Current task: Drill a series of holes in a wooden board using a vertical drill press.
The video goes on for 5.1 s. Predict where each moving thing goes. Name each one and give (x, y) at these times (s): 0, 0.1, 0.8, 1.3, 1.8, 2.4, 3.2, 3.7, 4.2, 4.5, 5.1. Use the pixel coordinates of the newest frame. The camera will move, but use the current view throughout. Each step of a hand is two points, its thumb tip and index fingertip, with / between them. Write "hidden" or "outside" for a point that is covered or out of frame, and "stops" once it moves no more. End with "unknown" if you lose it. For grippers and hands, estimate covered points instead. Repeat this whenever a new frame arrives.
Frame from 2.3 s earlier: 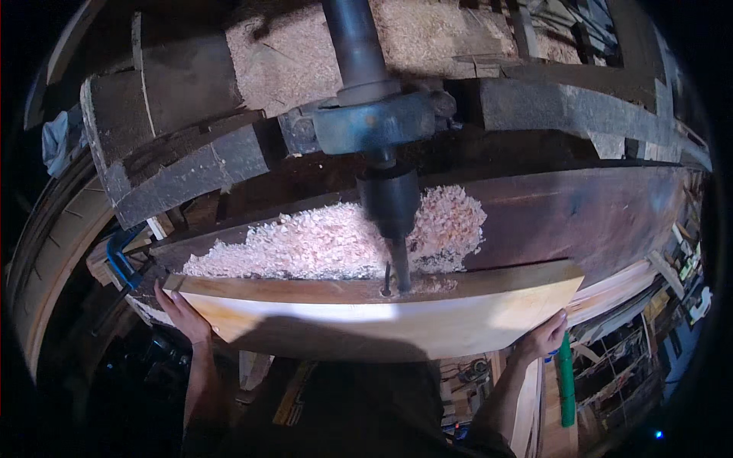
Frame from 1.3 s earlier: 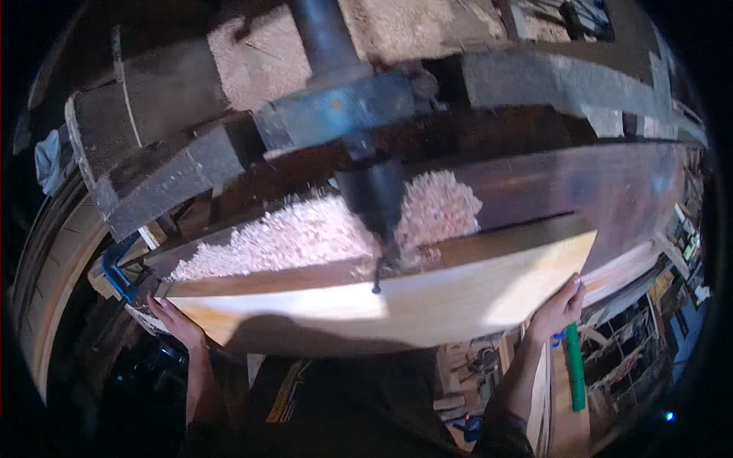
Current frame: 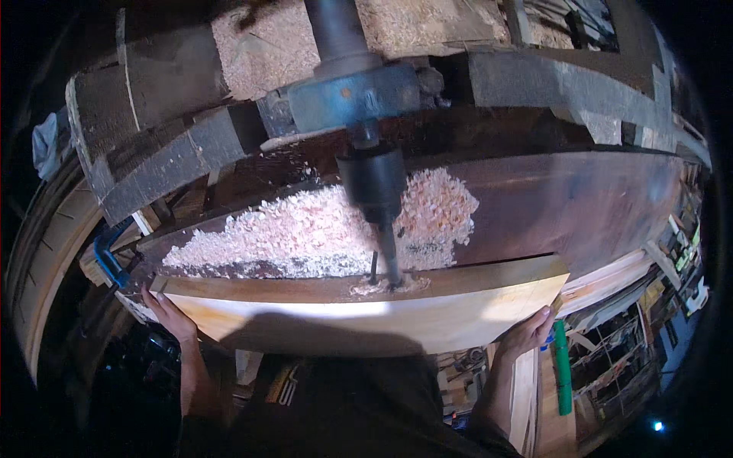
light wooden board: (366, 314) (366, 305) (365, 306) (363, 309) (370, 297) (347, 317) (368, 301) (379, 300) (405, 298) (417, 292) (371, 303)
left hand: (157, 295)/(144, 286) (158, 295)/(145, 286) (147, 286)/(135, 278) (146, 287)/(135, 279) (144, 287)/(133, 281) (139, 284)/(132, 279) (158, 306)/(154, 303) (172, 313)/(168, 309) (204, 343)/(204, 336) (218, 350)/(215, 346) (153, 293)/(151, 288)
right hand: (550, 306)/(540, 304) (561, 290)/(548, 293) (552, 299)/(541, 296) (547, 307)/(537, 301) (558, 288)/(545, 284) (534, 322)/(524, 315) (569, 277)/(555, 274) (583, 264)/(569, 267) (599, 226)/(587, 236) (609, 208)/(598, 220) (578, 285)/(566, 282)

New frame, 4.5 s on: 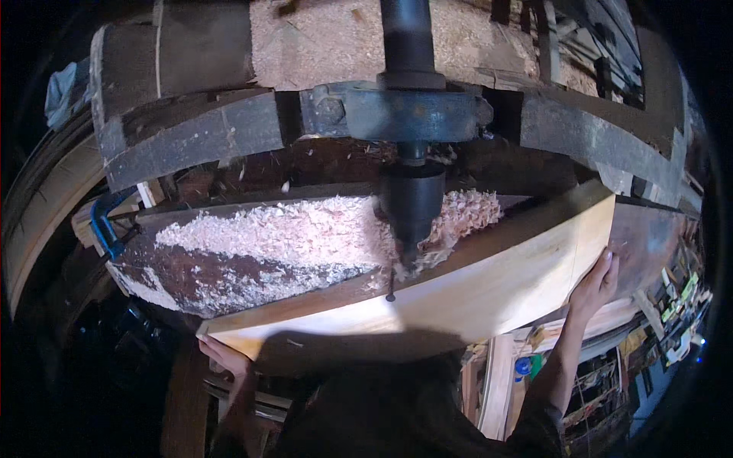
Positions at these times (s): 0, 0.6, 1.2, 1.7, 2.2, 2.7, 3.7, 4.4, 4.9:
light wooden board: (418, 309) (372, 314) (401, 318) (384, 313) (378, 316) (395, 314) (361, 311) (354, 311) (365, 313)
left hand: (202, 336)/(199, 330) (145, 267)/(143, 261) (185, 321)/(186, 315) (154, 276)/(151, 272) (162, 280)/(146, 271) (160, 298)/(156, 291) (134, 266)/(132, 260) (134, 271)/(131, 265) (139, 271)/(135, 264)
right hand: (610, 254)/(597, 264) (568, 323)/(556, 319) (604, 278)/(589, 285) (578, 313)/(566, 308) (574, 317)/(559, 316) (574, 302)/(558, 310) (548, 323)/(537, 321) (548, 323)/(535, 322) (557, 323)/(543, 326)

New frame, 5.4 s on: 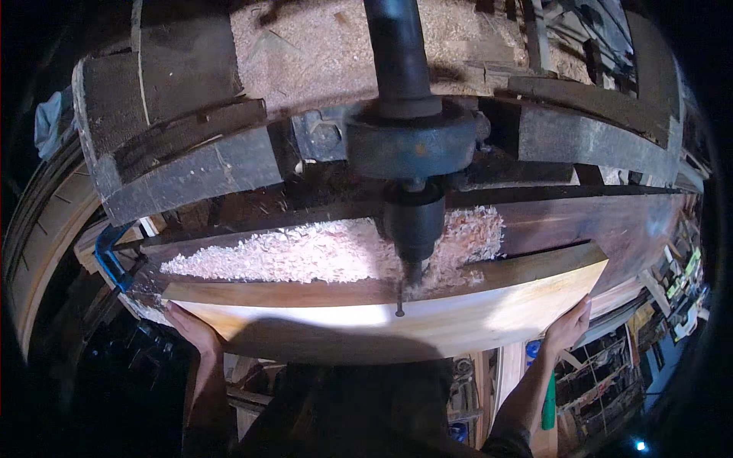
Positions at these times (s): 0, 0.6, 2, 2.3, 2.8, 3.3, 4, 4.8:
light wooden board: (387, 319) (366, 326) (390, 316) (390, 320) (357, 327) (367, 326) (394, 318) (372, 325)
left hand: (177, 306)/(169, 300) (146, 294)/(141, 288) (169, 299)/(161, 294) (169, 299)/(161, 296) (151, 292)/(139, 284) (155, 296)/(145, 292) (179, 318)/(181, 311) (150, 300)/(145, 295)
right hand: (588, 297)/(574, 296) (551, 323)/(535, 323) (584, 302)/(569, 299) (582, 303)/(570, 297) (542, 329)/(535, 318) (549, 324)/(535, 326) (595, 287)/(578, 290) (550, 318)/(538, 317)

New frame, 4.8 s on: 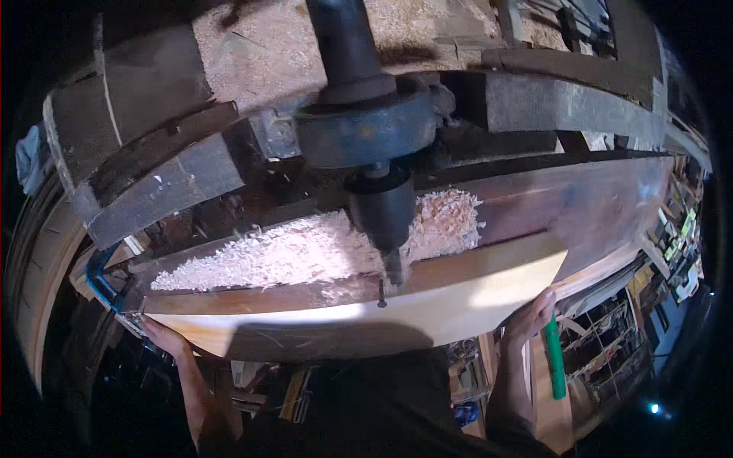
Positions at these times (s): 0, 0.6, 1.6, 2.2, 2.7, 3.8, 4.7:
light wooden board: (364, 316) (347, 320) (315, 365) (311, 406) (314, 406) (387, 341) (395, 335)
left hand: (146, 318)/(142, 314) (136, 301)/(138, 294) (193, 374)/(170, 370) (365, 401)/(360, 401) (299, 408)/(276, 403) (193, 338)/(191, 326) (222, 338)/(207, 335)
right hand: (547, 291)/(535, 290) (525, 308)/(514, 312) (565, 314)/(554, 284) (436, 418)/(436, 423) (378, 406)/(355, 408) (604, 264)/(589, 249) (573, 247)/(594, 230)

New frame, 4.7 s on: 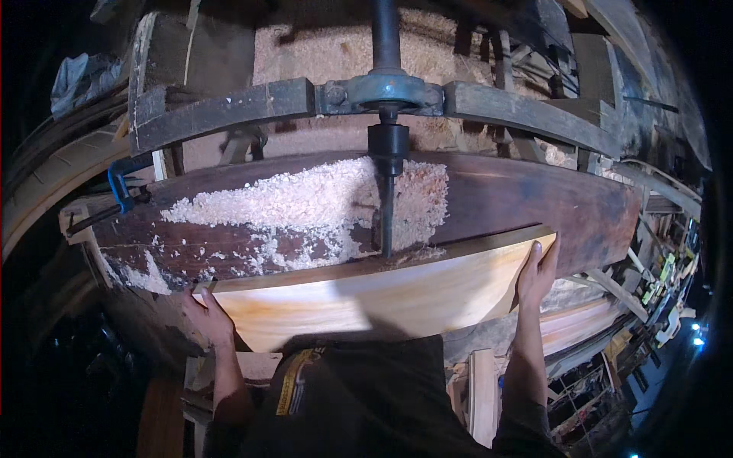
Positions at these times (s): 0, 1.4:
light wooden board: (376, 298) (372, 277)
right hand: (538, 244)/(558, 235) (544, 230)/(561, 217)

